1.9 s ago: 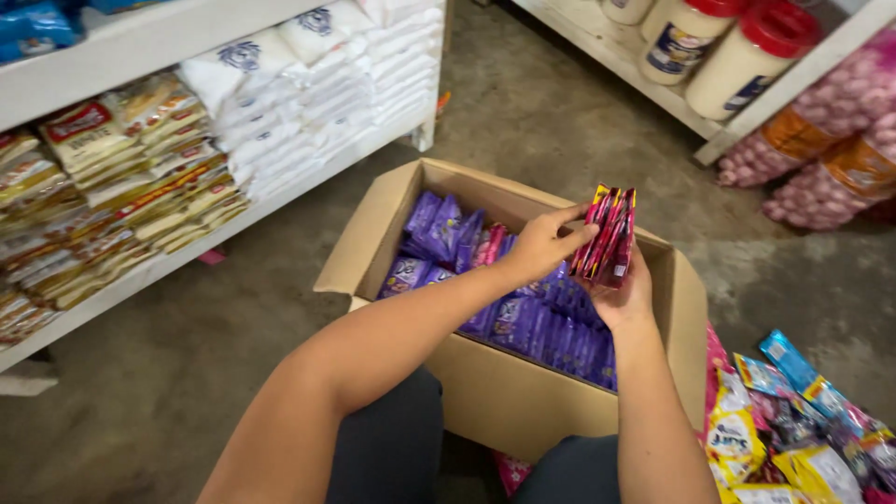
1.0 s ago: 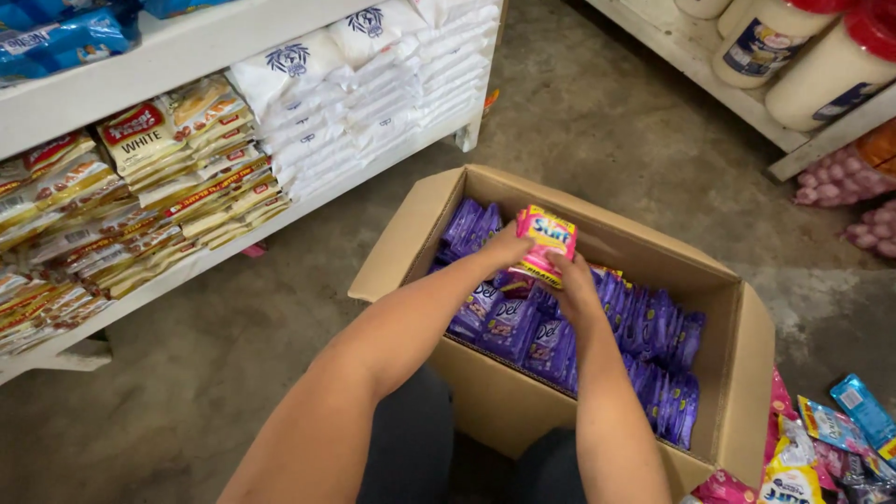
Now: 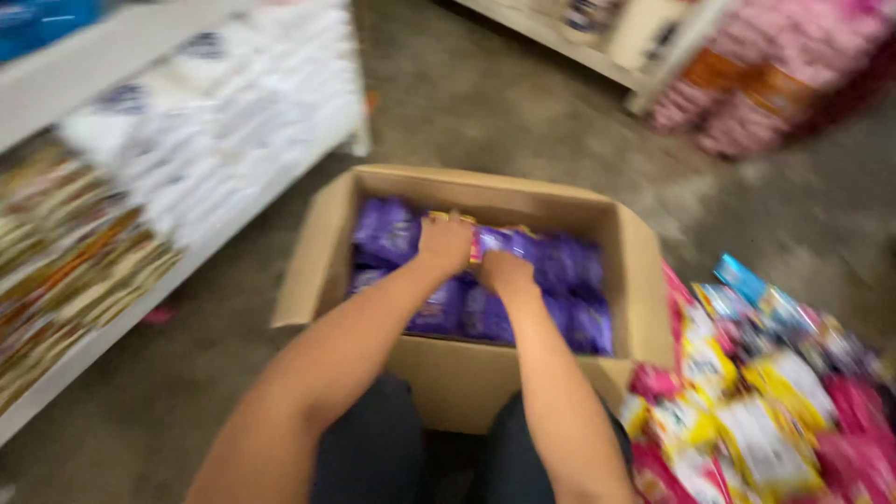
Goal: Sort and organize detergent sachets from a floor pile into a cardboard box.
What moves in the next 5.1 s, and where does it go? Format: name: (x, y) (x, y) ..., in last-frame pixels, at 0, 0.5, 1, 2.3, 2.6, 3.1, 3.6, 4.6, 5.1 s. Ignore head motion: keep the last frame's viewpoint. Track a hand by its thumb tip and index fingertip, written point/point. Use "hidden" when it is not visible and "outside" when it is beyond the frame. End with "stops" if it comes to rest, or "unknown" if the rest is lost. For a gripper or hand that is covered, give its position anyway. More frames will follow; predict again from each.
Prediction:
pink Surf sachet bundle: (455, 235) (429, 239) stops
purple Del sachet strip: hidden outside outside outside (679, 374) (625, 311) (628, 252) (649, 313) (631, 280)
right hand: (482, 269)/(493, 264) (743, 474)/(740, 458) outside outside (710, 424)/(741, 363) outside/(498, 498) (643, 321)/(643, 304) (677, 234)/(687, 229) (666, 328)/(655, 313)

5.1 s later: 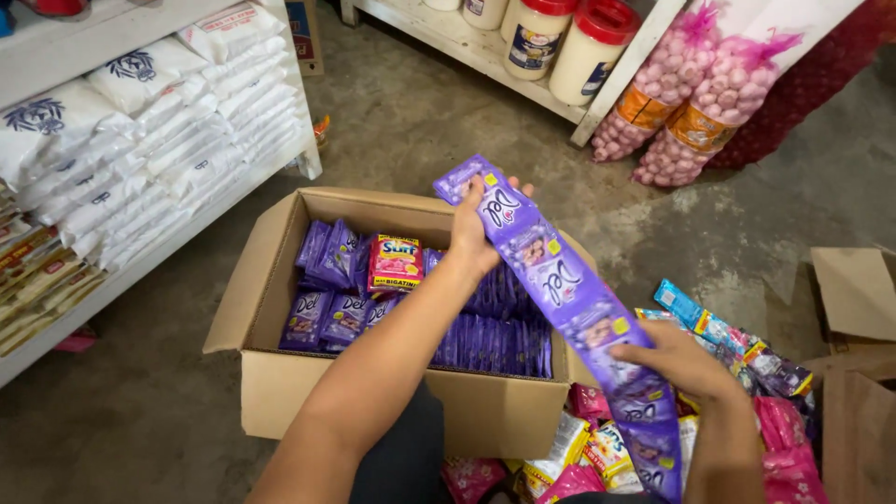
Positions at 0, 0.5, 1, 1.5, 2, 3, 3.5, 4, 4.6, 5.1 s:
purple Del sachet strip: (585, 311) (625, 334) (603, 347) (598, 299) (620, 329) (588, 307) (603, 307) (598, 308) (595, 311) (554, 267)
left hand: (477, 178)/(508, 178) (568, 246)/(609, 262) (580, 258)/(600, 258) (497, 196)/(527, 190) (563, 239)/(590, 254) (511, 213)/(523, 212) (579, 258)/(587, 250) (607, 306)/(610, 284) (611, 305)/(609, 278) (513, 205)/(532, 202)
right hand: (614, 357)/(605, 343) (644, 287)/(644, 281) (629, 276)/(623, 264) (629, 336)/(617, 317) (643, 282)/(640, 276) (617, 341)/(606, 330) (642, 286)/(645, 278) (625, 272)/(631, 266) (627, 271)/(628, 268) (605, 322)/(595, 317)

